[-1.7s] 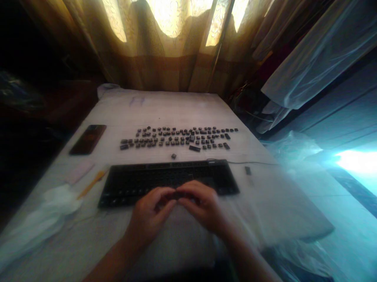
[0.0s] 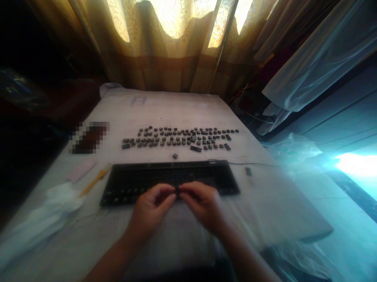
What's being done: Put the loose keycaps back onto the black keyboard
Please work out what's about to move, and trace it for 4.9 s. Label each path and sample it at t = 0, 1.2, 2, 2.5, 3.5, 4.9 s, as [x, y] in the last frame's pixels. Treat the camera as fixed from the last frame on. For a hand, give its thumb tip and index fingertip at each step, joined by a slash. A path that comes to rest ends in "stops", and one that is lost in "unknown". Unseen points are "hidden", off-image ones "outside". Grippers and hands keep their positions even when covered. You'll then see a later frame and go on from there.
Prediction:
small black keycap: [177, 192] [191, 184] [189, 183] [176, 200] [181, 204] [180, 201]
left hand: [174, 196]/[174, 193] [164, 197]/[169, 191] [160, 197]/[167, 192] [174, 204]/[177, 197] [177, 209]/[180, 201] [177, 204]/[179, 201]
right hand: [182, 193]/[177, 192] [193, 182]/[190, 183] [191, 185]/[189, 182] [178, 202]/[177, 200] [184, 204]/[178, 207] [186, 204]/[181, 199]

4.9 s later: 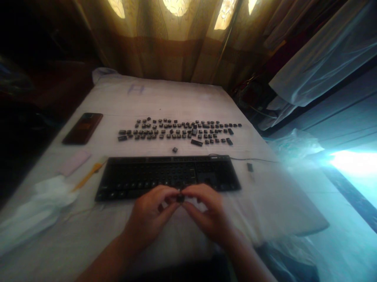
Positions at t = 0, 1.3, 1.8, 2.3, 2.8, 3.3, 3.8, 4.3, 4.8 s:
small black keycap: [180, 198] [182, 185] [179, 190] [181, 191] [176, 196] [174, 194] [177, 199] [181, 202] [180, 193]
left hand: [177, 201]/[179, 197] [168, 191]/[172, 187] [177, 195]/[178, 186] [178, 197]/[180, 189] [177, 200]/[180, 189] [178, 200]/[179, 190] [178, 202]/[183, 192] [183, 204]/[187, 198] [177, 199]/[177, 191]
right hand: [186, 201]/[182, 196] [185, 184]/[183, 181] [181, 191]/[182, 190] [185, 196]/[184, 198] [189, 199]/[186, 191] [194, 198]/[187, 194] [191, 201]/[184, 192] [186, 203]/[180, 197] [186, 197]/[181, 194]

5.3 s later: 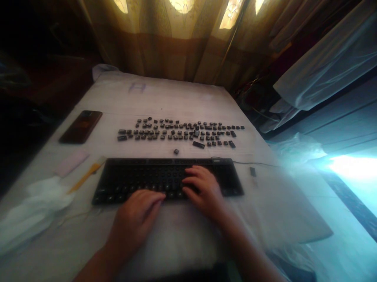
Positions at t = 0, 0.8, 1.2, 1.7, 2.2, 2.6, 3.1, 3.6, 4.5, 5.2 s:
small dark metal-tipped tool: [253, 172] [253, 172] [253, 172] [253, 172] [253, 172] [253, 172] [253, 172] [255, 173] [192, 170] [189, 177]
left hand: [159, 203]/[165, 199] [175, 200]/[179, 188] [176, 200]/[180, 189] [175, 200]/[180, 190] [170, 200]/[176, 189] [169, 199]/[175, 189] [168, 197]/[177, 188] [168, 197]/[177, 188] [169, 199]/[177, 192] [168, 199]/[177, 192]
right hand: [186, 186]/[182, 183] [182, 188]/[179, 187] [182, 188]/[178, 187] [187, 183]/[182, 183] [185, 192]/[182, 187] [187, 190]/[182, 186] [260, 176]/[261, 171] [255, 178]/[253, 179] [189, 173]/[194, 169] [186, 179]/[186, 177]

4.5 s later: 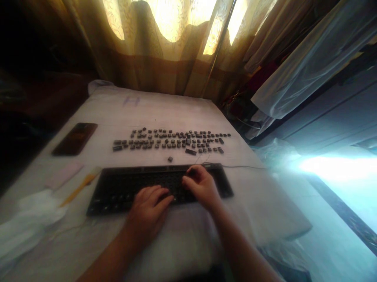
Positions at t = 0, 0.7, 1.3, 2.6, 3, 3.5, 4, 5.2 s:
small dark metal-tipped tool: [186, 175] [182, 182] [174, 191] [173, 195] [169, 191] [173, 193] [185, 185] hidden
right hand: [183, 178]/[187, 174] [180, 185]/[180, 183] [178, 190]/[175, 191] [175, 192]/[173, 194] [171, 191]/[172, 192] [176, 193]/[175, 196] [193, 178]/[189, 183] unknown

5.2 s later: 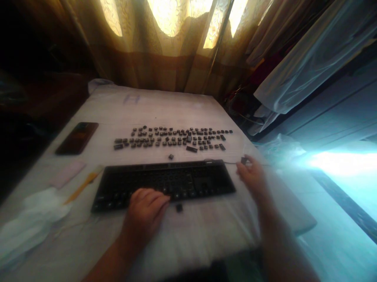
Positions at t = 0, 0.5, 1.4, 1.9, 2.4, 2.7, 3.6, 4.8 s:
small black keycap: [179, 208] [181, 206] [181, 207] [184, 208] [187, 205] [185, 206] [180, 204] [188, 206]
left hand: [167, 202]/[170, 201] [178, 207]/[179, 208] [178, 209]/[179, 205] [179, 208]/[181, 206] [180, 209]/[183, 202] [181, 210]/[183, 204] [176, 208]/[179, 199] [173, 209]/[178, 204]

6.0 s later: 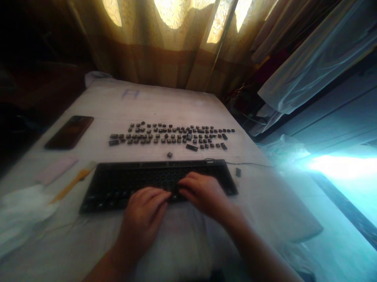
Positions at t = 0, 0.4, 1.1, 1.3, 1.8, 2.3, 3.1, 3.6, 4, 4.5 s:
small black keycap: [178, 189] [176, 190] [175, 193] hidden hidden hidden [172, 197] stops
left hand: [163, 202]/[170, 195] [167, 206]/[172, 203] [172, 212]/[176, 205] [173, 211]/[177, 205] [174, 210]/[176, 206] [172, 210]/[176, 206] [165, 205]/[170, 206] [156, 197]/[160, 198] [151, 195]/[155, 193] [154, 197]/[159, 191]
right hand: [182, 190]/[177, 187] [179, 191]/[177, 189] [178, 192]/[174, 189] [179, 191]/[173, 187] [179, 192]/[173, 188] [181, 192]/[174, 191] [182, 191]/[174, 190] [182, 192]/[175, 190] [181, 191]/[174, 188] [192, 181]/[187, 184]

